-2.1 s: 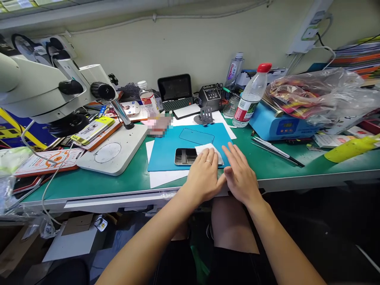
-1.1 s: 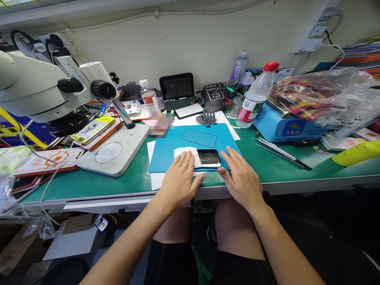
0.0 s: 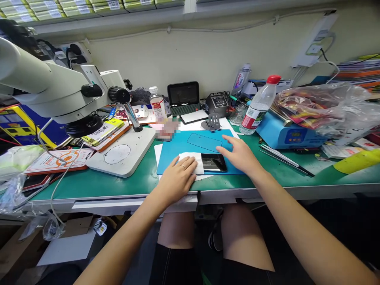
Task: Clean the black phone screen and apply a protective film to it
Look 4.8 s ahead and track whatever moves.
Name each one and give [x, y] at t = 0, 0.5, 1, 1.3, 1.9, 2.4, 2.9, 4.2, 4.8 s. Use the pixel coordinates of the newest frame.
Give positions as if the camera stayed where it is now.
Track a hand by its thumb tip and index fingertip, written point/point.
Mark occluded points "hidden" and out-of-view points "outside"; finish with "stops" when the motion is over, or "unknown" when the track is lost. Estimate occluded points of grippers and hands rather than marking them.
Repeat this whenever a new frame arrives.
white cleaning wipe: [191, 162] [177, 162] [172, 161] [173, 163] [173, 163] [173, 163] hidden hidden hidden
clear screen protector film: [204, 142] [203, 141] [205, 141] [200, 139] [206, 141] [207, 141] [206, 159] stops
left hand: [194, 174]/[199, 164] [174, 164]/[178, 164] [179, 158]/[178, 157] [187, 144]/[190, 134] [197, 149]/[199, 131] [196, 149]/[197, 131] [194, 170]/[195, 145] [194, 169]/[195, 151] [194, 169]/[195, 152]
right hand: [217, 146]/[221, 136] [208, 148]/[208, 134] [205, 149]/[205, 136] [205, 148]/[203, 134] [213, 147]/[210, 128] [218, 149]/[218, 125] [219, 169]/[218, 142] [219, 168]/[216, 150] [219, 170]/[213, 159]

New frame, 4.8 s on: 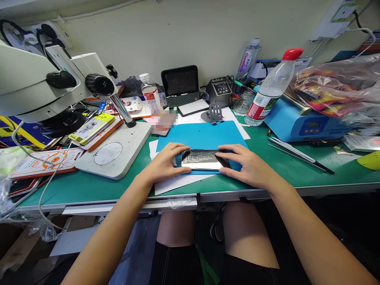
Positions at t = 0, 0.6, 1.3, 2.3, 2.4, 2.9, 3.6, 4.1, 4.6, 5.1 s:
clear screen protector film: [204, 158] [203, 158] [206, 151] [210, 147] [209, 150] [207, 156] [204, 157] stops
left hand: [192, 169]/[193, 149] [191, 168]/[192, 148] [194, 161]/[194, 133] [196, 152]/[197, 137] [196, 159]/[197, 135] [196, 167]/[198, 136] [195, 169]/[198, 139] [195, 169]/[197, 143] [195, 168]/[198, 144] [195, 168]/[197, 147]
right hand: [221, 168]/[215, 156] [220, 170]/[215, 149] [223, 161]/[221, 135] [234, 163]/[241, 124] [230, 162]/[231, 130] [224, 168]/[220, 141] [222, 169]/[217, 145] stops

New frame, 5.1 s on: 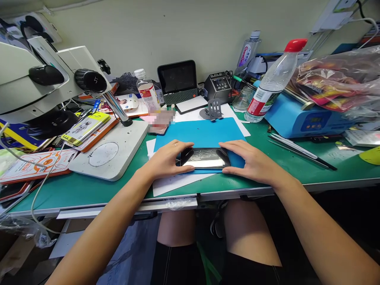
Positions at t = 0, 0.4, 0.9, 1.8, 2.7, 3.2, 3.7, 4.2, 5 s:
white cleaning wipe: hidden hidden hidden hidden hidden [169, 157] [195, 157] [190, 157] [191, 158]
left hand: [194, 167]/[196, 145] [194, 168]/[196, 148] [195, 168]/[197, 149] [192, 168]/[194, 145] [172, 151]/[178, 150] [164, 163]/[166, 160] [193, 166]/[195, 161] [193, 177]/[189, 157] [204, 178]/[196, 154]
right hand: [223, 169]/[217, 144] [223, 169]/[218, 144] [224, 168]/[218, 144] [224, 169]/[217, 144] [233, 148]/[225, 149] [240, 148]/[223, 148] [234, 153]/[223, 151] [230, 164]/[227, 156] [226, 169]/[222, 155]

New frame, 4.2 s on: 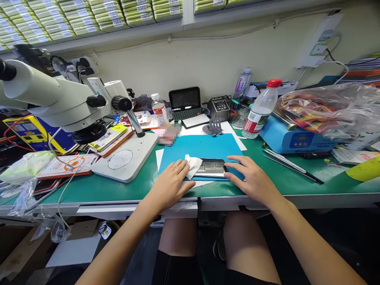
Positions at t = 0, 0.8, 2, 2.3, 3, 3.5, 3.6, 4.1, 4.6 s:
white cleaning wipe: [192, 165] [193, 166] [191, 165] [188, 167] [175, 168] [186, 166] [191, 166] [191, 164] [198, 166]
left hand: [194, 183]/[192, 166] [204, 184]/[198, 163] [205, 183]/[199, 163] [198, 182]/[194, 164] [189, 187]/[184, 167] [199, 185]/[194, 165] [209, 187]/[201, 165] [208, 182]/[200, 164] [218, 188]/[207, 166]
right hand: [226, 173]/[224, 166] [222, 177]/[220, 165] [222, 178]/[218, 161] [223, 168]/[216, 170] [203, 162]/[193, 164] [230, 159]/[220, 156] [231, 159]/[221, 156] [230, 159]/[220, 155] [227, 161]/[220, 157]

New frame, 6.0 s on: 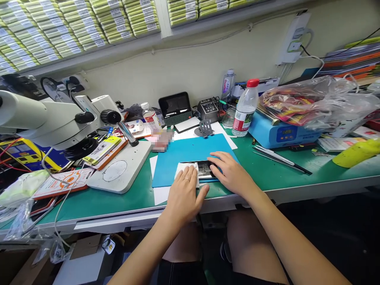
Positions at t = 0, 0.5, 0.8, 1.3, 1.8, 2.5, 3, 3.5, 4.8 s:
white cleaning wipe: [187, 171] [188, 173] [193, 167] [186, 176] [183, 173] [188, 168] [198, 166] [199, 164] [189, 163]
left hand: [207, 186]/[197, 169] [216, 195]/[200, 170] [220, 188]/[202, 163] [203, 196]/[196, 172] [193, 192]/[194, 172] [206, 183]/[197, 165] [220, 182]/[213, 164] [169, 175]/[174, 166] [179, 181]/[179, 161]
right hand: [211, 166]/[204, 160] [211, 166]/[205, 159] [211, 165]/[206, 157] [211, 166]/[206, 157] [213, 164]/[208, 156] [210, 165]/[202, 160] [211, 165]/[200, 158] [177, 186]/[187, 163] [173, 191]/[180, 164]

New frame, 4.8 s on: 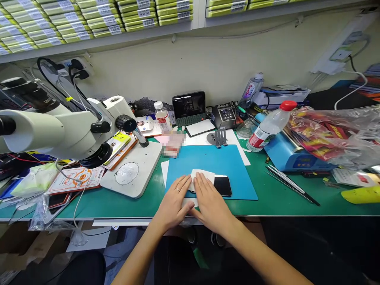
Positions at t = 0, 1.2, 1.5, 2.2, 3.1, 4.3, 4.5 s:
white cleaning wipe: [202, 179] [200, 176] [221, 186] [219, 185] [205, 187] [208, 192] [201, 182]
right hand: [186, 206]/[193, 179] [186, 203]/[191, 174] [206, 218]/[213, 184] [205, 211]/[211, 181] [188, 216]/[193, 186] [195, 208]/[198, 187] [186, 198]/[190, 178]

